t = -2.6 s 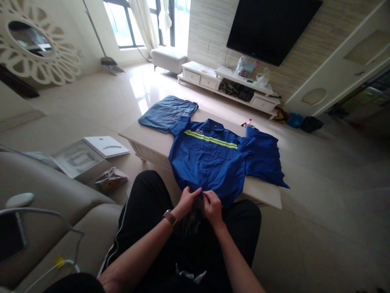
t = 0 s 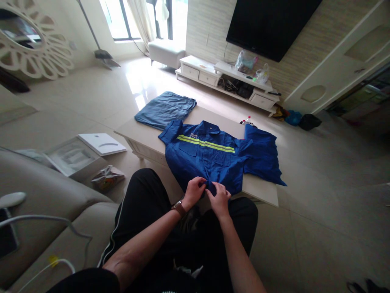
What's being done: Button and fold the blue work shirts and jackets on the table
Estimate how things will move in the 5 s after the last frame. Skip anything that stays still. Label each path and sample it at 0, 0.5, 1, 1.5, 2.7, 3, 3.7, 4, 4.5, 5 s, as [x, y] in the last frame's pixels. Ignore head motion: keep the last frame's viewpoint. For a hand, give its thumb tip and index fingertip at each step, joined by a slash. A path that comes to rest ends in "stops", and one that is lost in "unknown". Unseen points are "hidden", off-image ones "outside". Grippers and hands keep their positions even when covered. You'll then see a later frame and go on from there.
blue work shirt with yellow reflective stripes: [205, 160] [205, 161] [205, 160] [204, 164] [202, 168] [202, 167] [205, 172] [209, 176] stops
left hand: [204, 185]/[207, 182] [202, 185]/[209, 183] [195, 192]/[202, 190] [204, 179]/[205, 178] [209, 183]/[210, 183] [205, 181]/[207, 182] [202, 184]/[201, 186] [206, 185]/[207, 182] [207, 186]/[211, 184] [207, 185]/[212, 188]
right hand: [209, 189]/[212, 184] [215, 186]/[212, 185] [226, 182]/[223, 182] [226, 188]/[225, 190] [215, 182]/[213, 182] [212, 182]/[210, 182] [219, 178]/[219, 184] [224, 178]/[225, 181] [214, 186]/[212, 185] [215, 183]/[213, 184]

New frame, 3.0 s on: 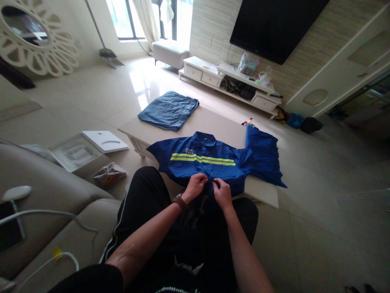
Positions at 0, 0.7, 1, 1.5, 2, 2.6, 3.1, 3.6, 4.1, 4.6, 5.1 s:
blue work shirt with yellow reflective stripes: [203, 167] [207, 171] [210, 175] [210, 175] [209, 176] [210, 177] [214, 181] stops
left hand: [207, 180]/[208, 181] [203, 183]/[202, 185] [207, 184]/[208, 182] [209, 185]/[212, 183] [208, 184]/[213, 187] [209, 189]/[214, 191] [212, 182]/[210, 178] [211, 183]/[215, 182] [214, 184]/[215, 192] stops
right hand: [213, 181]/[211, 182] [220, 178]/[220, 184] [226, 178]/[226, 180] [215, 185]/[213, 184] [216, 182]/[214, 183] [222, 178]/[221, 180] [232, 184]/[230, 187] [217, 187]/[216, 183] [224, 182]/[221, 185] [225, 184]/[222, 185] [222, 184]/[219, 183]

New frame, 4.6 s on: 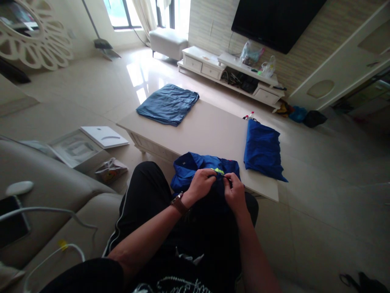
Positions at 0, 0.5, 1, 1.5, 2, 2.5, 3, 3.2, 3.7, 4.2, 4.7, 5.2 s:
blue work shirt with yellow reflective stripes: [213, 176] [213, 176] [212, 177] [212, 177] [220, 180] [225, 187] [224, 189] [220, 188] [222, 188] [221, 191] [219, 190] [225, 189]
left hand: [213, 177]/[215, 183] [213, 179]/[215, 184] [213, 180]/[212, 185] [214, 178]/[217, 186] [208, 193]/[214, 192] [224, 192]/[215, 186] [218, 173]/[214, 179] [228, 181]/[220, 185] [220, 185]/[212, 189] [218, 183]/[215, 188] [217, 183]/[217, 187] [219, 197]/[220, 201]
right hand: [225, 178]/[222, 180] [222, 178]/[220, 177] [223, 181]/[219, 180] [220, 182]/[218, 183] [244, 174]/[244, 178] [248, 183]/[248, 187] [244, 193]/[248, 188] [226, 187]/[232, 174] [229, 185]/[225, 188] [224, 185]/[223, 187] [222, 184]/[220, 185] [239, 180]/[241, 183]

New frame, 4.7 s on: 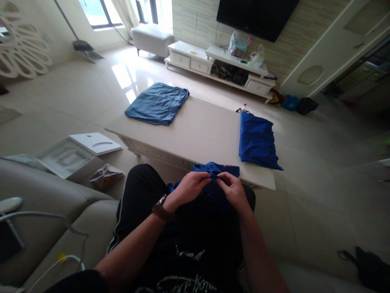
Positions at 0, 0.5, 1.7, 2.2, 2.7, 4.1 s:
blue work shirt with yellow reflective stripes: [213, 186] [220, 184] [227, 186] [248, 152] [239, 144] [209, 139]
left hand: [211, 179]/[212, 183] [214, 192]/[215, 196] [182, 171]/[185, 173] [81, 60]/[85, 54] [127, 44]/[129, 52] [151, 133]/[150, 136]
right hand: [215, 180]/[215, 180] [232, 173]/[234, 176] [296, 169]/[300, 171] unknown

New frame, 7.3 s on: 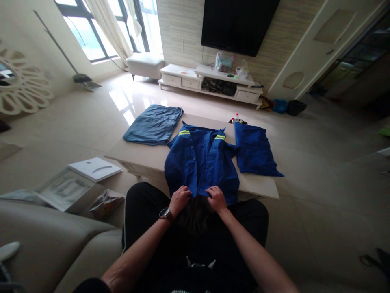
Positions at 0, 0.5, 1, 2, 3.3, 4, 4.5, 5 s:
left hand: [188, 196]/[192, 196] [191, 192]/[194, 192] [188, 189]/[189, 191] [195, 188]/[191, 182] [196, 190]/[195, 182] [194, 190]/[193, 182] [193, 187]/[191, 183] [186, 188]/[186, 186]
right hand: [208, 195]/[203, 190] [204, 187]/[203, 189] [204, 186]/[204, 188] [204, 182]/[203, 184] [197, 186]/[198, 188] [197, 186]/[197, 187] [195, 184]/[196, 185] [197, 191]/[198, 193]

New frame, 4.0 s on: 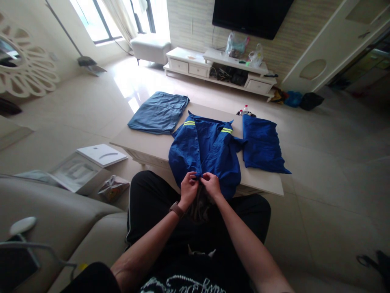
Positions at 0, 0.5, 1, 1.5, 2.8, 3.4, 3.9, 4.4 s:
blue work shirt with yellow reflective stripes: [205, 152] [205, 152] [204, 152] [204, 153] [203, 154] [205, 147] [202, 139] [202, 138]
left hand: [198, 181]/[197, 174] [197, 179]/[195, 174] [190, 179]/[189, 177] [202, 169]/[200, 171] [203, 173]/[204, 173] [200, 157]/[199, 157] [206, 148]/[207, 149] [210, 146]/[210, 148]
right hand: [200, 178]/[201, 179] [199, 176]/[200, 177] [201, 182]/[202, 184] [204, 187]/[204, 187] [219, 179]/[218, 173] [214, 164]/[216, 157] [214, 145]/[214, 147] [213, 147]/[214, 144]

